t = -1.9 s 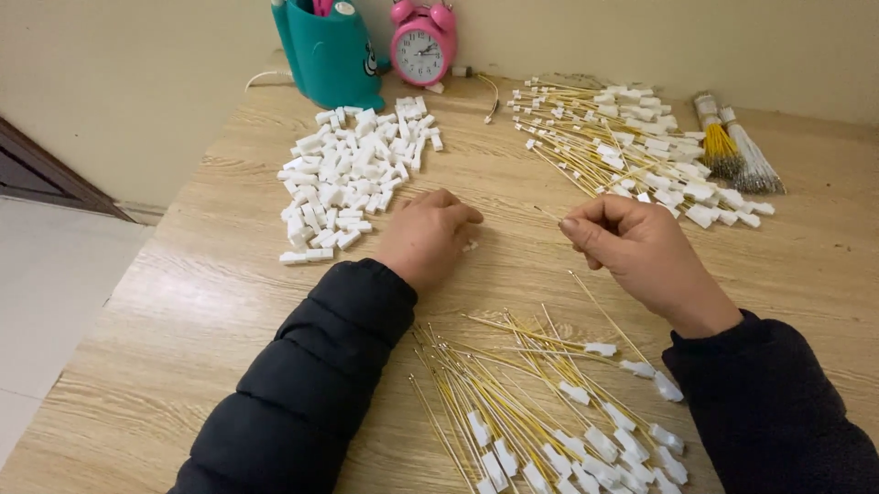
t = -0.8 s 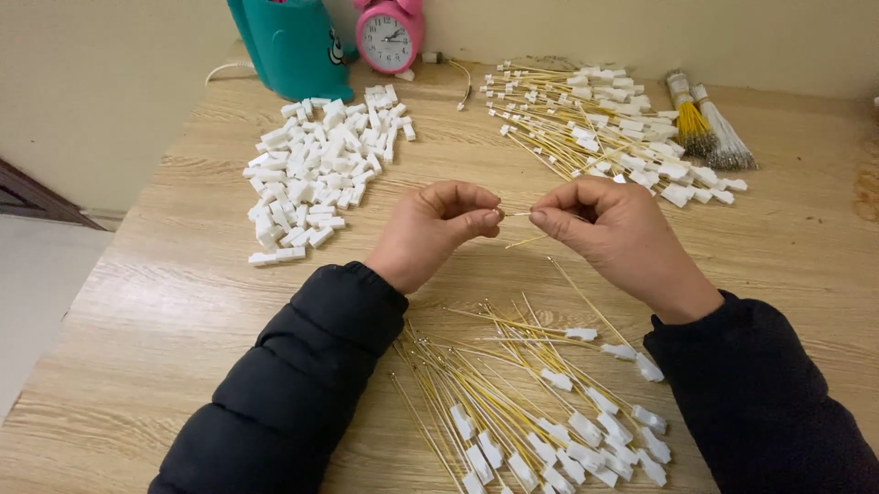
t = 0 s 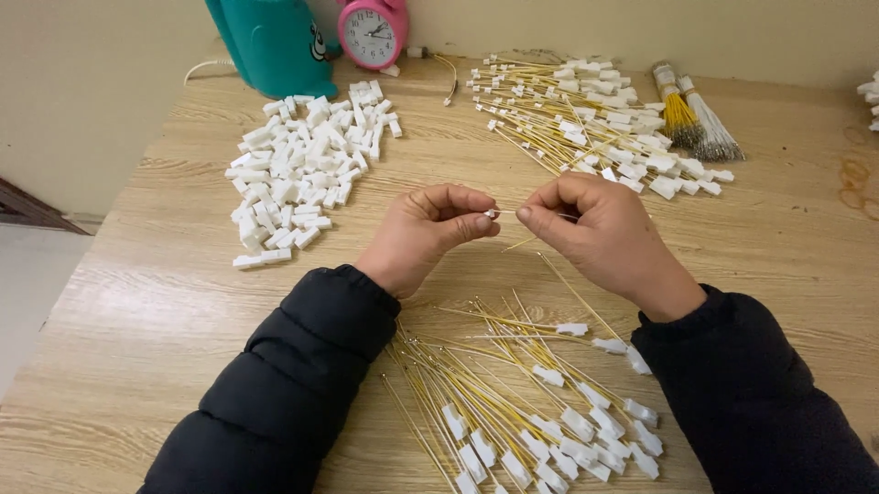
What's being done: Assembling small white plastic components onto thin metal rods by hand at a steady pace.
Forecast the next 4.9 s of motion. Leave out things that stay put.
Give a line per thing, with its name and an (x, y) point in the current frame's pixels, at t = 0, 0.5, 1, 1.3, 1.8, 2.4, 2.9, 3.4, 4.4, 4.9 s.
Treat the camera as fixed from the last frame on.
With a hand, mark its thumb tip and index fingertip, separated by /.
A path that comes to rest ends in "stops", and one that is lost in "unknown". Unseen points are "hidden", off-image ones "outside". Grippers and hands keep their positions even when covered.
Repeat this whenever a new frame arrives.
yellow and white wire pair with plug: (566, 215) (568, 218) (569, 214) (571, 217) (570, 219) (565, 221) (563, 216) (574, 215) (569, 217) (586, 188)
tiny white connector cap: (492, 213) (493, 216) (492, 212) (493, 216) (495, 219) (497, 224) (484, 206) (495, 212) (499, 217) (528, 150)
left hand: (491, 224)/(489, 202) (495, 223)/(494, 204) (491, 222)/(490, 203) (491, 225)/(491, 205) (494, 227)/(492, 208) (497, 232)/(497, 216) (477, 209)/(481, 195) (484, 218)/(488, 206) (491, 221)/(494, 210) (487, 213)/(486, 181)
right hand: (530, 215)/(527, 220) (528, 214)/(525, 224) (528, 212)/(526, 212) (531, 216)/(525, 221) (531, 219)/(527, 226) (520, 221)/(518, 231) (524, 221)/(517, 234) (524, 215)/(545, 236) (515, 218)/(540, 239) (567, 185)/(557, 181)

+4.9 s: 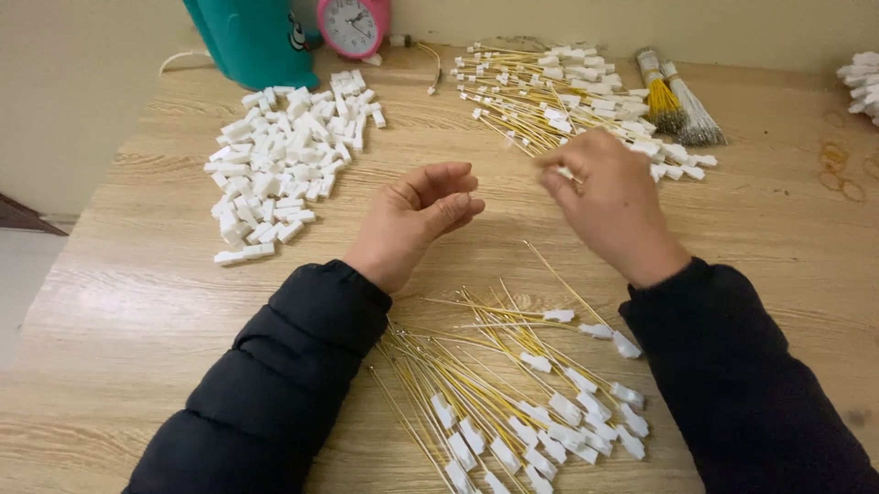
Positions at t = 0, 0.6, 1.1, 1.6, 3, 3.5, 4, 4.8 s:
yellow and white wire pair with plug: (567, 173) (549, 180) stops
yellow and white wire pair with plug: (577, 296) (572, 292) (524, 211) (500, 207) (557, 220) (562, 202) (550, 202) (549, 206)
tiny white connector cap: (510, 136) (501, 155) stops
tiny white connector cap: hidden hidden hidden hidden hidden (428, 224) (463, 189) (475, 196)
left hand: (469, 201)/(469, 169) (477, 215)/(486, 190) (472, 208)/(475, 179) (457, 182)/(467, 186) (428, 211)/(422, 202) (434, 199)/(429, 200) (452, 179)/(466, 180) (465, 191)/(477, 189)
right hand: (549, 170)/(539, 167) (612, 379)/(604, 317) (576, 258)/(571, 238) (551, 261)/(546, 245) (517, 161)/(516, 175) (501, 181)/(502, 190) (496, 195)/(493, 202) (507, 202)/(503, 208)

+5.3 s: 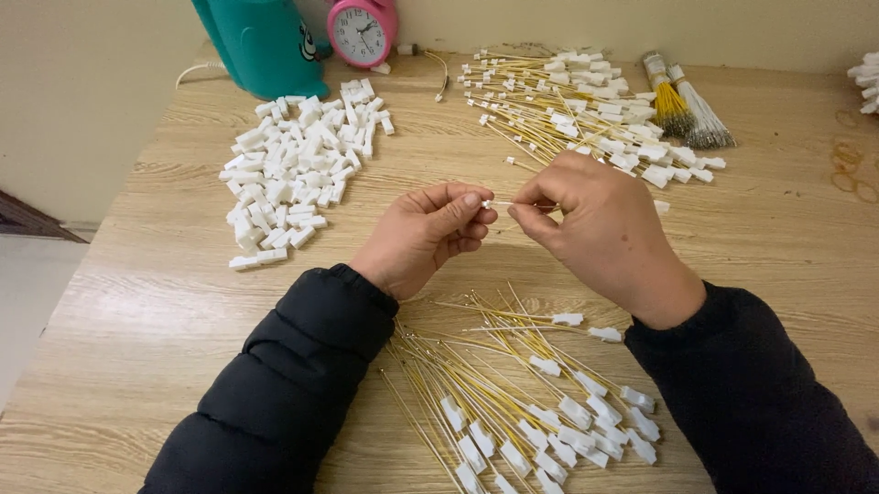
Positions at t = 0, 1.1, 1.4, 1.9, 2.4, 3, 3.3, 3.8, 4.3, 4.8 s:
yellow and white wire pair with plug: (563, 207) (561, 210) (563, 204) (561, 206) (565, 212) (544, 204) stops
yellow and white wire pair with plug: (503, 312) (503, 312) (503, 312) (503, 312) (503, 312) (503, 312) (500, 314) (524, 282) (547, 203) (553, 196)
left hand: (476, 197)/(489, 197) (471, 200)/(479, 191) (472, 202)/(474, 183) (473, 204)/(475, 184) (476, 207)/(474, 186) (476, 203)/(472, 181) (483, 208)/(482, 186) (478, 205)/(482, 188) (469, 192)/(499, 199) (481, 210)/(492, 201)
right hand: (520, 203)/(517, 209) (512, 228)/(509, 223) (518, 208)/(524, 208) (521, 209)/(532, 215) (515, 211)/(527, 220) (553, 195)/(549, 168) (569, 328)/(571, 308) (589, 284)/(582, 268) (647, 173)/(633, 176) (645, 169)/(634, 173)

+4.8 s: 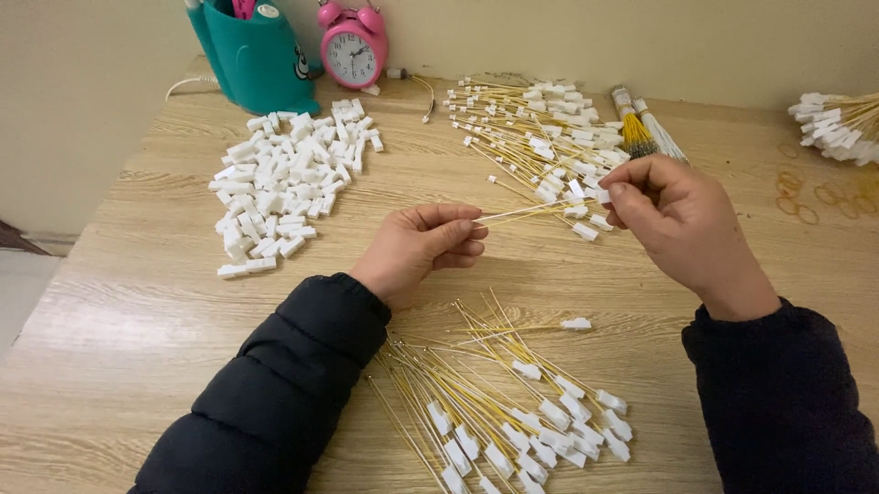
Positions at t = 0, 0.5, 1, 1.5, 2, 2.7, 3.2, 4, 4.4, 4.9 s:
left hand: (468, 225)/(477, 216) (468, 220)/(471, 199) (431, 231)/(430, 213) (436, 237)/(435, 231) (463, 211)/(466, 197) (465, 211)/(465, 185) (466, 211)/(467, 185) (465, 212)/(464, 184) (466, 214)/(466, 186) (471, 221)/(467, 191)
right hand: (616, 190)/(607, 193) (487, 212)/(481, 210) (499, 201)/(499, 217) (492, 220)/(489, 217) (513, 206)/(505, 205) (513, 208)/(506, 216) (512, 209)/(508, 211) (515, 206)/(510, 209) (514, 209)/(513, 222) (515, 214)/(519, 228)

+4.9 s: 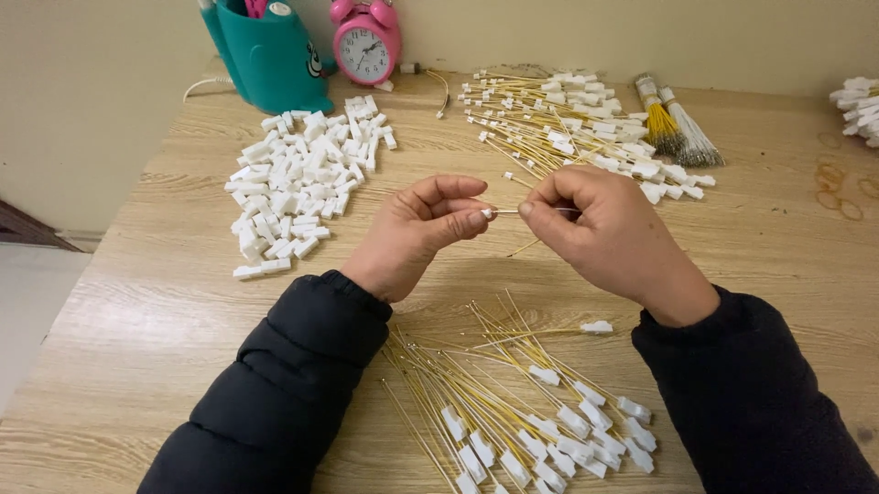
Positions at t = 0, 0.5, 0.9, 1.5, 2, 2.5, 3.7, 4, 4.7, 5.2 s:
yellow and white wire pair with plug: (564, 210) (568, 209) (564, 214) (568, 212) (562, 212) (560, 211) (559, 215) (557, 221) (543, 238) (543, 238)
yellow and white wire pair with plug: (532, 332) (532, 332) (532, 332) (532, 332) (532, 332) (532, 332) (532, 332) (532, 332) (522, 240) (539, 222)
left hand: (485, 218)/(481, 186) (487, 220)/(482, 185) (487, 223)/(484, 188) (472, 216)/(470, 183) (473, 218)/(475, 186) (474, 217)/(476, 185) (465, 203)/(461, 177) (488, 229)/(496, 208) (463, 191)/(495, 213) (470, 205)/(492, 215)
right hand: (531, 210)/(534, 226) (532, 210)/(534, 228) (523, 214)/(528, 231) (527, 218)/(537, 232) (513, 218)/(532, 236) (519, 212)/(535, 234) (525, 209)/(531, 207) (539, 235)/(539, 214) (597, 238)/(596, 227) (611, 210)/(617, 216)

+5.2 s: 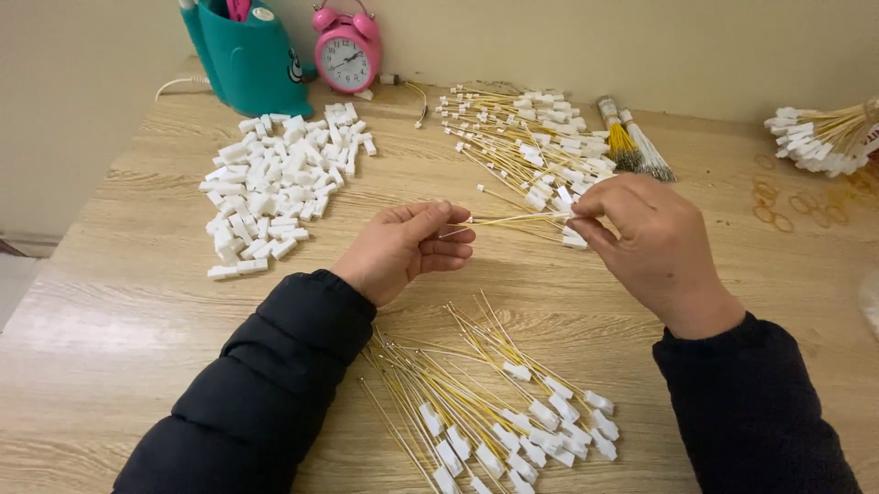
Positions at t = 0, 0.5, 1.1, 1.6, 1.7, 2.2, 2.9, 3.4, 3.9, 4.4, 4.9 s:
yellow and white wire pair with plug: (511, 220) (516, 217) (500, 232) (520, 230) (517, 229) (525, 255) (533, 230) (527, 235) (524, 228) (529, 222) (532, 221)
left hand: (446, 206)/(467, 217) (449, 210)/(461, 219) (449, 222)/(452, 204) (456, 217)/(451, 197) (454, 217)/(449, 198) (408, 233)/(411, 219) (415, 245)/(409, 239) (415, 236)/(414, 233) (445, 219)/(453, 209) (451, 211)/(467, 204) (454, 214)/(468, 209)
right hand: (575, 213)/(580, 218) (577, 202)/(587, 215) (530, 252)/(533, 229) (476, 222)/(474, 231) (476, 217)/(476, 227) (485, 250)/(491, 259) (492, 243)/(491, 242) (489, 243)/(487, 243) (491, 233)/(486, 229) (495, 219)/(493, 229) (497, 221)/(496, 233)

